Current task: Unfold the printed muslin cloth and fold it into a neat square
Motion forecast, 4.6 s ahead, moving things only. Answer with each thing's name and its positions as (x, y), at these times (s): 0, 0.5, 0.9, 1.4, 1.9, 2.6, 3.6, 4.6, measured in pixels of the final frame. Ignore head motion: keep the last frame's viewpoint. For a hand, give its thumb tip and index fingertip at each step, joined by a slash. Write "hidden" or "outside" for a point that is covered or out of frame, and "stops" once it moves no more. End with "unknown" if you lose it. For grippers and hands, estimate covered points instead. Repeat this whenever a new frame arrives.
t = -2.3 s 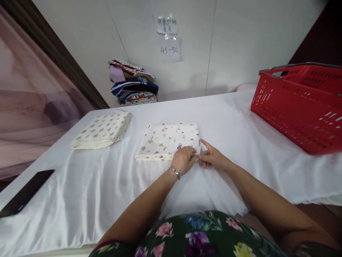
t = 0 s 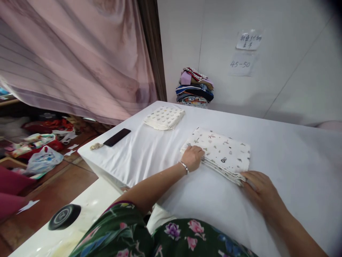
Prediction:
white muslin cloth with small multicolored prints: (218, 153) (217, 152) (217, 151) (216, 151) (214, 149) (216, 149) (212, 152) (214, 141)
left hand: (199, 156)/(204, 155) (184, 150)/(190, 148) (185, 151)/(191, 148) (199, 161)/(201, 150) (207, 172)/(211, 155) (197, 145)/(194, 137) (191, 138)/(187, 132) (192, 131)/(188, 130)
right hand: (244, 182)/(239, 174) (242, 182)/(238, 175) (241, 183)/(236, 178) (242, 184)/(235, 178) (236, 180)/(229, 168) (215, 180)/(212, 162) (237, 156)/(243, 148) (229, 132)/(229, 130)

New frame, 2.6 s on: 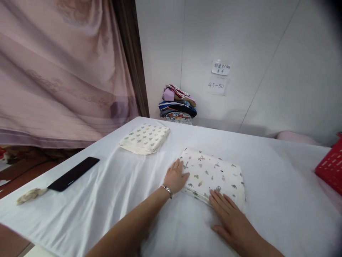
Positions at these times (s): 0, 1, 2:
white muslin cloth with small multicolored prints: (212, 178) (207, 180) (205, 164)
left hand: (189, 174)/(184, 163) (182, 165)/(175, 156) (181, 154)/(176, 152)
right hand: (217, 223)/(210, 197) (233, 183)/(237, 171) (219, 152)/(218, 149)

